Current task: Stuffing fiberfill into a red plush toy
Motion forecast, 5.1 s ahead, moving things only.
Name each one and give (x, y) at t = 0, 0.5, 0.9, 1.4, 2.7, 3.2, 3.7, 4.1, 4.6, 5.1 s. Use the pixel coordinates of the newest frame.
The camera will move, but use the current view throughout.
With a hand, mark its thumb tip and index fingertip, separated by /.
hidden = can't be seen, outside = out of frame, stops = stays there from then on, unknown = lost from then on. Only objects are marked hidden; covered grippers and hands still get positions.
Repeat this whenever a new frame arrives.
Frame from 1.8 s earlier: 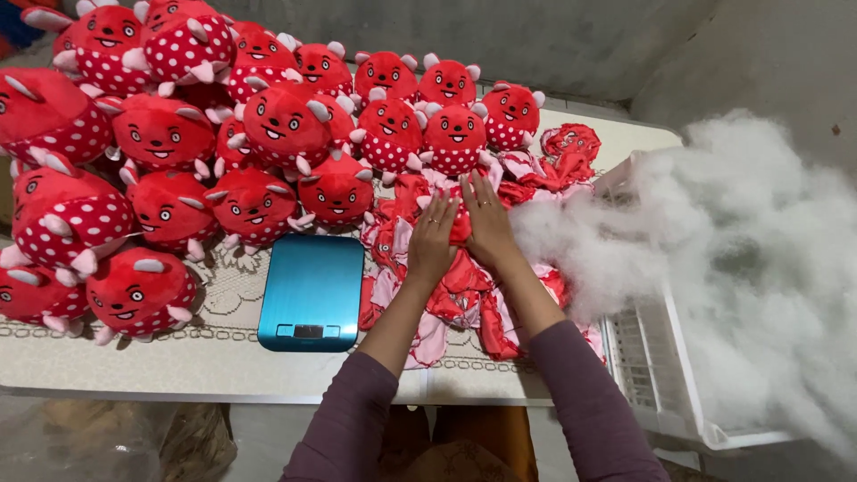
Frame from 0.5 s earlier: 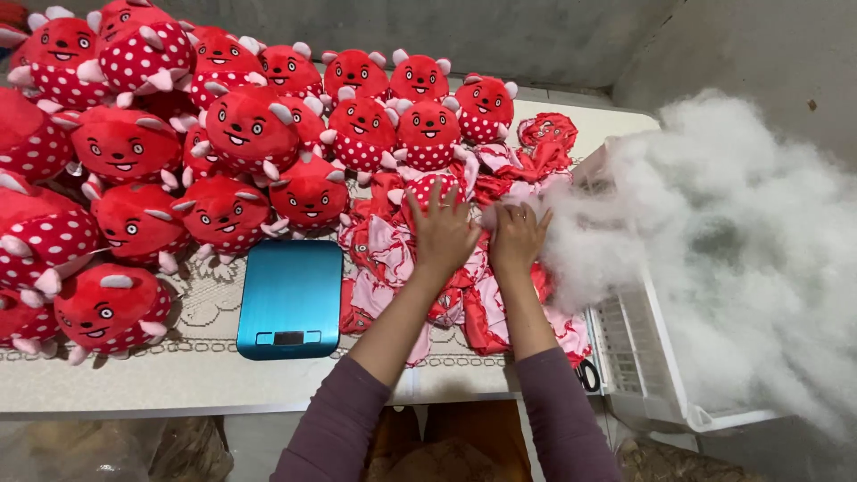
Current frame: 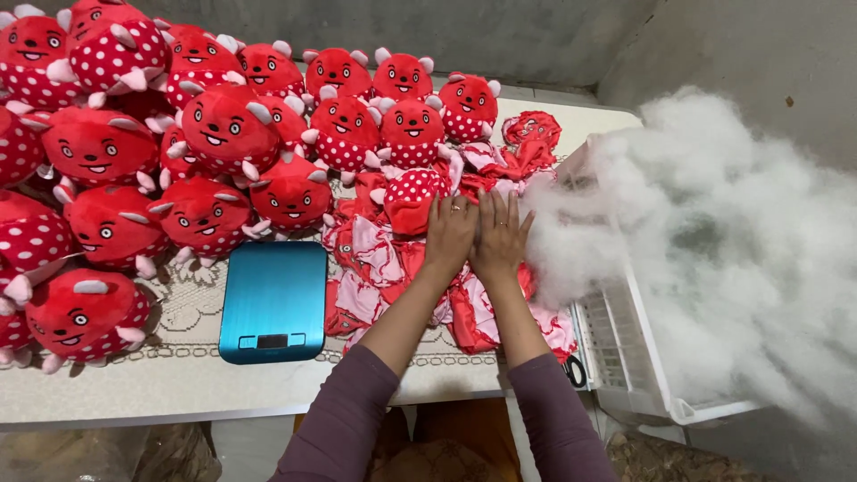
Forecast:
small tuft of white fiberfill: (487, 204) (487, 209) (482, 219) (481, 222) (480, 222) (441, 215) (442, 195) (425, 225) hidden hidden
left hand: (471, 216)/(475, 206) (477, 216)/(492, 192) (471, 217)/(471, 210) (463, 217)/(462, 209) (460, 219)/(460, 213) (442, 224)/(434, 206) (418, 222)/(414, 188) stops
right hand: (478, 234)/(481, 189) (487, 207)/(489, 191) (486, 207)/(491, 209) (493, 210)/(499, 211) (500, 210)/(504, 212) (446, 221)/(446, 194) (453, 205)/(447, 184) (425, 229)/(419, 212) (431, 195)/(426, 173) (423, 222)/(417, 212)

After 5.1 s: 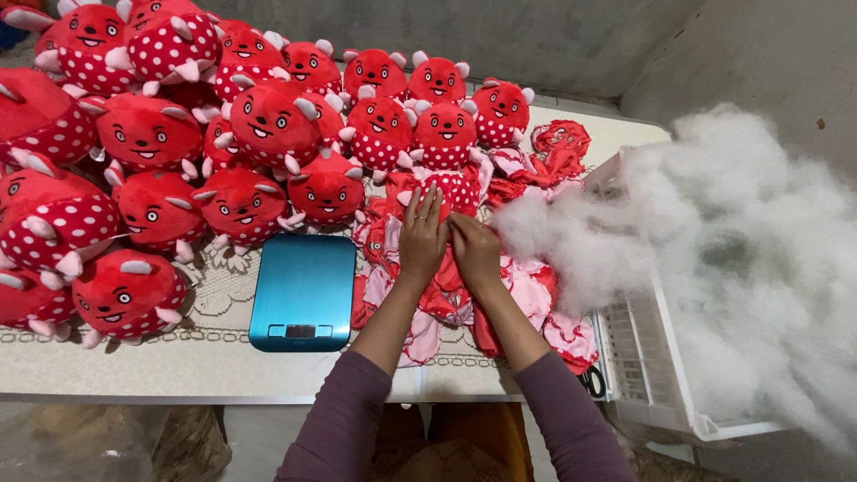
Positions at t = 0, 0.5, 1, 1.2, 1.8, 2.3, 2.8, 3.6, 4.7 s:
left hand: (444, 218)/(442, 190) (448, 222)/(448, 198) (434, 222)/(447, 192) (441, 223)/(453, 205) (438, 232)/(444, 201) (438, 231)/(441, 211) (446, 226)/(458, 211) (444, 225)/(449, 218) (431, 225)/(445, 218)
right hand: (452, 224)/(447, 213) (446, 199)/(441, 171) (462, 214)/(446, 171) (456, 212)/(438, 166) (467, 220)/(443, 170) (458, 227)/(450, 196) (462, 230)/(455, 199) (467, 234)/(459, 216) (455, 229)/(454, 211)

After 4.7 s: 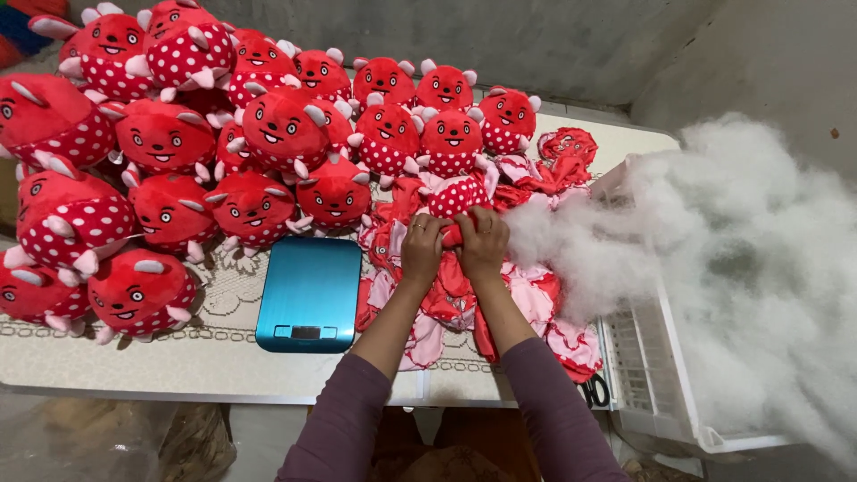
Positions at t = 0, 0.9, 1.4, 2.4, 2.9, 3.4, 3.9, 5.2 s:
left hand: (436, 230)/(450, 223) (451, 238)/(447, 222) (450, 230)/(448, 219) (434, 229)/(444, 214) (452, 230)/(449, 225) (442, 238)/(440, 213) (451, 236)/(445, 221) (445, 245)/(453, 222)

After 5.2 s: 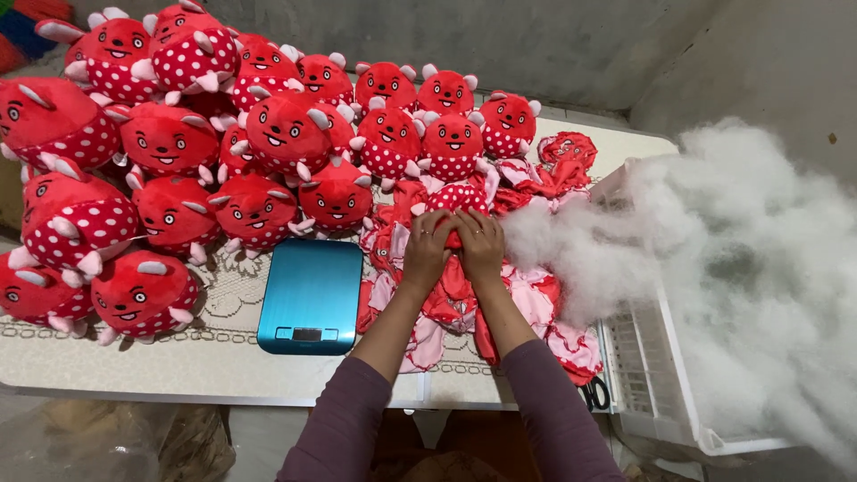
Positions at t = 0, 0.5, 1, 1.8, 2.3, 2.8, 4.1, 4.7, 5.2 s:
left hand: (446, 248)/(454, 225) (430, 237)/(444, 214) (438, 234)/(448, 214) (440, 243)/(454, 225) (430, 239)/(446, 219) (437, 239)/(447, 216) stops
right hand: (460, 227)/(452, 215) (463, 230)/(453, 222) (461, 234)/(452, 204) (463, 227)/(452, 204) (459, 223)/(449, 207) (460, 225)/(448, 207) (459, 229)/(452, 217) (444, 234)/(448, 218) (453, 228)/(449, 221)

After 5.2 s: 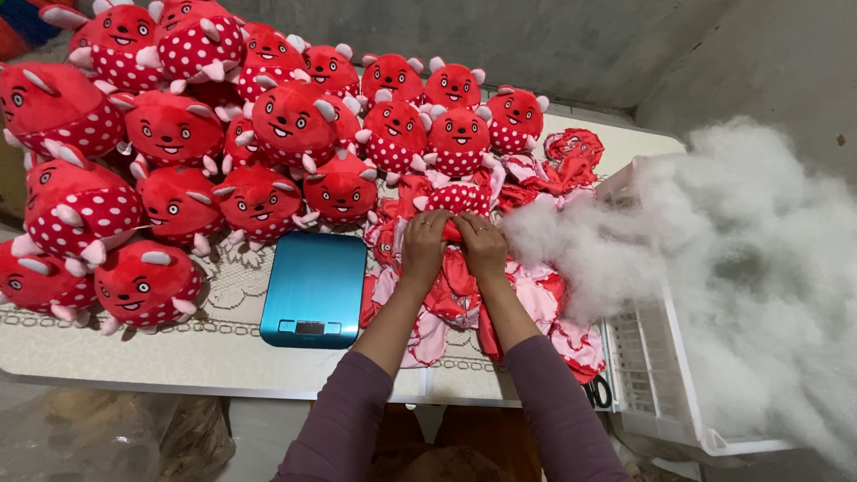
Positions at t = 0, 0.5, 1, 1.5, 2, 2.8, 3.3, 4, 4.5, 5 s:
small tuft of white fiberfill: hidden hidden hidden hidden hidden (532, 217) (523, 223) (513, 227) (506, 230) (459, 210)
left hand: (444, 231)/(452, 213) (451, 236)/(459, 220) (444, 226)/(448, 218) (453, 224)/(454, 218) (454, 234)/(455, 204) (511, 226)/(514, 218) (512, 225)/(524, 202) (507, 228)/(507, 211) (501, 226)/(490, 217) (459, 210)/(449, 191)
right hand: (458, 224)/(454, 217) (474, 221)/(468, 223) (468, 221)/(457, 214) (471, 221)/(459, 207) (475, 229)/(468, 203) (522, 223)/(530, 196) (523, 221)/(522, 209) (511, 225)/(504, 203) (522, 222)/(522, 219) (457, 217)/(451, 187)

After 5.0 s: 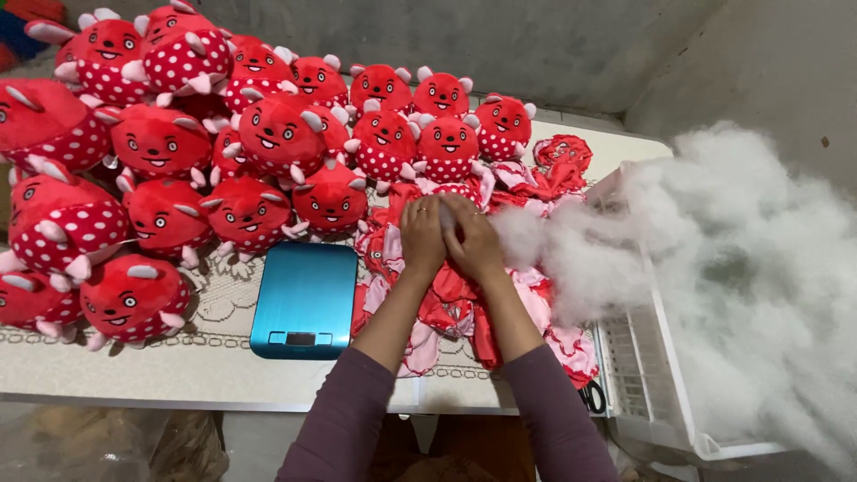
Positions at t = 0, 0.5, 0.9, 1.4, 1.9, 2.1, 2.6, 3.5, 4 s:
small tuft of white fiberfill: (449, 217) (492, 203) (466, 213) (449, 232) hidden hidden hidden hidden hidden
left hand: (449, 217)/(439, 199) (451, 240)/(449, 198) (441, 224)/(441, 199) (438, 223)/(440, 198) (444, 224)/(444, 200) (442, 223)/(441, 200) (442, 224)/(443, 200) (447, 228)/(448, 209) (440, 235)/(444, 197)
right hand: (446, 224)/(439, 195) (471, 214)/(485, 194) (461, 225)/(455, 209) (448, 231)/(448, 212) (455, 221)/(447, 193) (449, 233)/(451, 212) (453, 216)/(449, 190) (451, 199)/(448, 200) (474, 219)/(444, 199)

